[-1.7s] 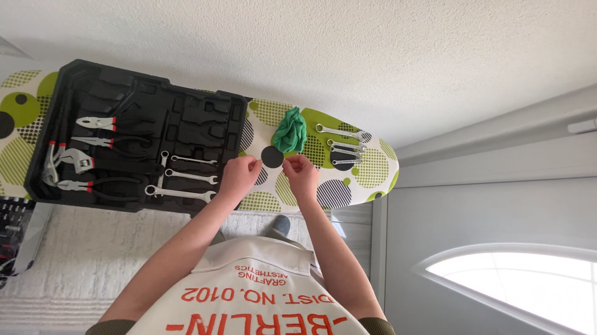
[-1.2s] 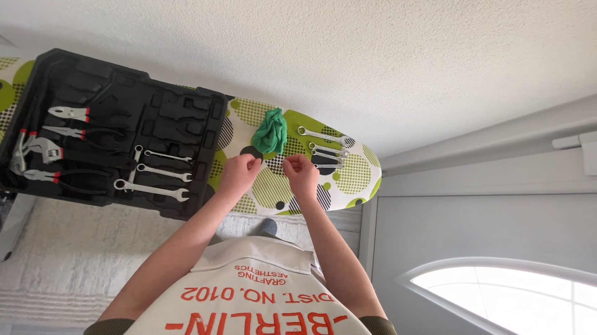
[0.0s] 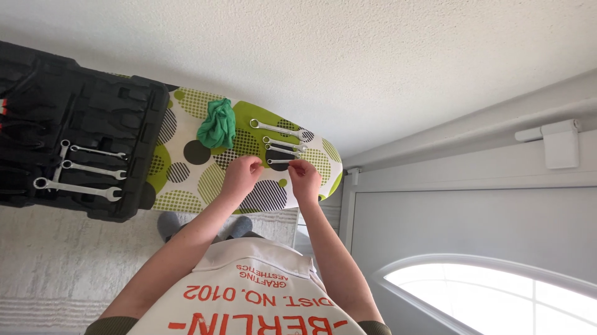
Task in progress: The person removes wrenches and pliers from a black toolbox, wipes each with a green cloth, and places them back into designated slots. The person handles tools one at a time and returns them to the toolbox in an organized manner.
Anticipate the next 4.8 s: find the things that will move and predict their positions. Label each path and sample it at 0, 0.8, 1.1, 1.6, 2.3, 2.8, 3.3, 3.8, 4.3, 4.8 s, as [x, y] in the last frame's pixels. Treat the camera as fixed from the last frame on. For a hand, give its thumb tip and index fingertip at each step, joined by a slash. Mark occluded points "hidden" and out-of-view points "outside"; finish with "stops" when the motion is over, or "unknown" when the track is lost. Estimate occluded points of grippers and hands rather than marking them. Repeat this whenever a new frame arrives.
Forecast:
small silver combination wrench: [283, 161] [276, 164] [274, 164] [273, 167] [265, 160] [230, 155] [191, 151] [175, 145] [186, 140] [206, 144]
green cloth: [218, 125] [218, 125] [218, 125] [218, 125] [218, 125] [218, 125] [218, 125] [194, 130] [179, 140] [186, 140]
left hand: [262, 167]/[262, 163] [264, 169]/[262, 160] [260, 167]/[259, 163] [263, 170]/[261, 170] [251, 163]/[254, 160] [220, 163]/[222, 159] [187, 160]/[189, 156] [172, 156]/[176, 151] [187, 153]/[189, 149] [203, 155]/[205, 150]
right hand: [290, 169]/[290, 164] [289, 169]/[294, 161] [286, 167]/[289, 162] [287, 167]/[290, 164] [281, 155]/[282, 154] [257, 147]/[253, 148] [221, 145]/[239, 131] [224, 142]/[225, 144] [226, 145]/[221, 138] [214, 145]/[225, 135]

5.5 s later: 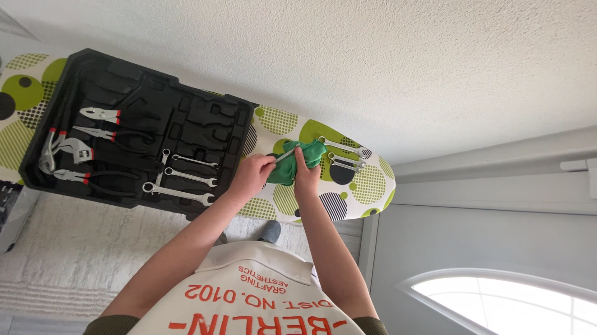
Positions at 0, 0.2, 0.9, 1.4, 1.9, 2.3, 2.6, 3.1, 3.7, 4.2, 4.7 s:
small silver combination wrench: [284, 155] [281, 158] [279, 163] [282, 159] [278, 165] [293, 152] [276, 152] [265, 150] [273, 160] [275, 167] hidden
green cloth: [295, 160] [293, 159] [290, 167] [294, 161] [287, 167] [283, 171] [281, 170] [278, 174] [281, 169] [283, 173] [285, 175]
left hand: [274, 164]/[276, 159] [272, 167]/[273, 162] [276, 167]/[277, 163] [278, 166]/[278, 162] [277, 168]/[275, 167] [281, 168]/[267, 159] [271, 156]/[272, 155] [263, 155]/[264, 158] [271, 165]/[270, 169] [276, 170]/[272, 175] [280, 177]/[274, 180]
right hand: [293, 148]/[296, 148] [292, 146]/[295, 146] [278, 158]/[284, 161] [286, 150]/[291, 159] [275, 161]/[279, 167] [282, 164]/[278, 177] [271, 165]/[273, 179] [284, 159]/[284, 177] [280, 166]/[282, 157] [281, 160]/[284, 159] [289, 158]/[288, 166]

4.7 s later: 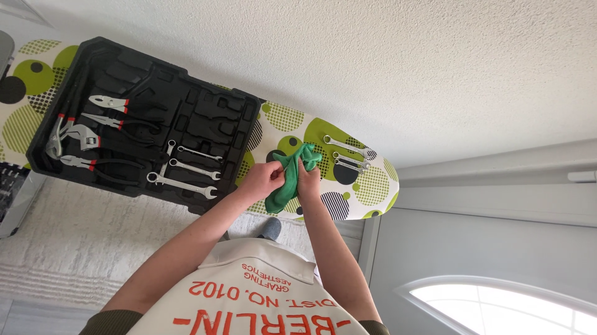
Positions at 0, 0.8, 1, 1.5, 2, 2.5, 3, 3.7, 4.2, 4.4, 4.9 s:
small silver combination wrench: hidden hidden hidden [286, 169] [271, 163] [284, 154] [278, 153] [275, 163] [279, 165] [276, 164] [264, 157]
green cloth: [291, 173] [292, 174] [291, 174] [301, 165] [288, 166] [288, 170] [285, 174] [293, 174] [298, 181] stops
left hand: [286, 175]/[279, 178] [286, 174]/[280, 177] [287, 177]/[281, 179] [284, 173]/[285, 174] [276, 165]/[263, 158] [283, 157]/[277, 157] [279, 154]/[279, 154] [273, 165]/[275, 164] [271, 167]/[273, 165] [269, 165]/[270, 163] [255, 160]/[257, 155]
right hand: [295, 156]/[294, 165] [293, 158]/[293, 166] [300, 158]/[296, 168] [305, 153]/[304, 156] [280, 167]/[283, 167] [284, 171]/[286, 174] [280, 173]/[286, 178] [293, 176]/[304, 172] [290, 164]/[288, 160] [285, 163]/[284, 159] [274, 155]/[276, 152]

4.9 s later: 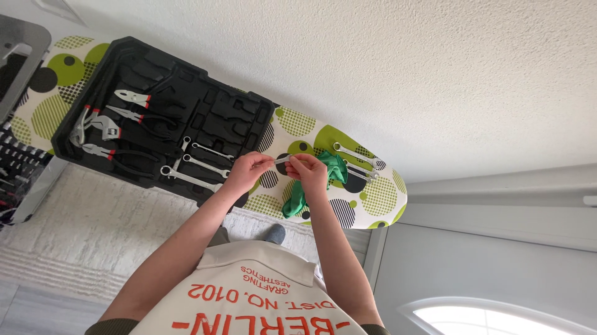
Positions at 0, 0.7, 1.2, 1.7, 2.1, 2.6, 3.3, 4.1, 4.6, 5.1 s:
small silver combination wrench: [281, 160] [232, 150] [216, 153] [213, 154] [214, 153] [214, 152] [211, 144] stops
needle-nose pliers with black and red handles: [141, 118] [141, 118] [141, 118] [141, 118] [141, 118] [141, 118] [141, 118] [147, 127] [145, 126] [149, 131]
left hand: [272, 163]/[273, 158] [216, 150]/[218, 140] [200, 144]/[197, 136] [204, 149]/[200, 144] [203, 152]/[202, 144] [195, 148]/[196, 140] [173, 134]/[172, 121] [140, 126]/[152, 114] [135, 123]/[141, 119] [149, 121]/[148, 119]
right hand: [291, 159]/[292, 157] [253, 157]/[255, 156] [238, 163]/[240, 163] [234, 164]/[236, 165] [235, 163]/[239, 164] [241, 162]/[244, 163] [254, 152]/[253, 150] [254, 152]/[252, 150] [257, 154]/[255, 151] [261, 153]/[259, 151]

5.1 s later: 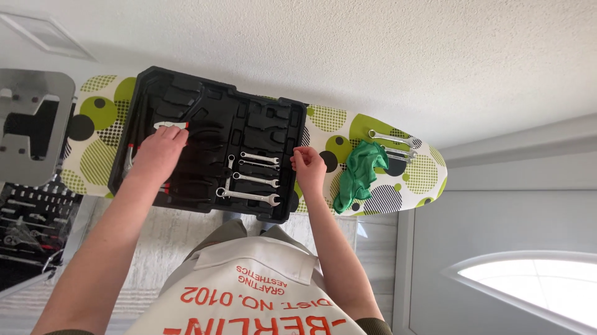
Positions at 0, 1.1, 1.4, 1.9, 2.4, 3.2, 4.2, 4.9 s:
needle-nose pliers with black and red handles: [187, 152] [255, 125] [253, 124] [248, 124] [247, 125] [248, 127] stops
left hand: [184, 141]/[183, 140] [247, 126]/[250, 128] [245, 124]/[251, 124] [248, 125]/[250, 126] [239, 124]/[238, 129] [240, 123]/[240, 132] [238, 144]/[243, 132] [185, 143]/[189, 117]
right hand: [297, 153]/[295, 151] [291, 148]/[290, 144] [279, 141]/[281, 122] [274, 139]/[277, 122] [274, 140]/[277, 123] [275, 142]/[277, 126] [279, 145]/[281, 130] [279, 145]/[274, 135]

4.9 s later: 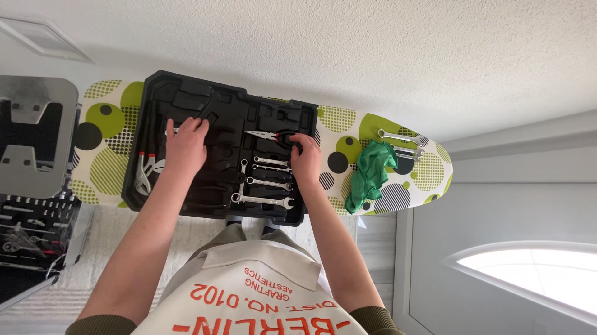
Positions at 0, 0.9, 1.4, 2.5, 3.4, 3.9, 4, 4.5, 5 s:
needle-nose pliers with black and red handles: [276, 137] [276, 124] stops
slip-joint pliers with black and red handles: [204, 136] [207, 135] [228, 127] [271, 108] stops
left hand: [203, 148]/[207, 122] [211, 138]/[208, 126] [231, 131]/[229, 120] [265, 113]/[272, 104] [266, 113]/[271, 111] [266, 113]/[270, 114] [266, 104]/[266, 111] [275, 117]/[270, 95] [276, 118]/[273, 98]
right hand: [297, 148]/[292, 138] [266, 140]/[263, 133] [259, 136]/[262, 119] [300, 121]/[305, 110] [295, 121]/[302, 109] [295, 121]/[298, 117] stops

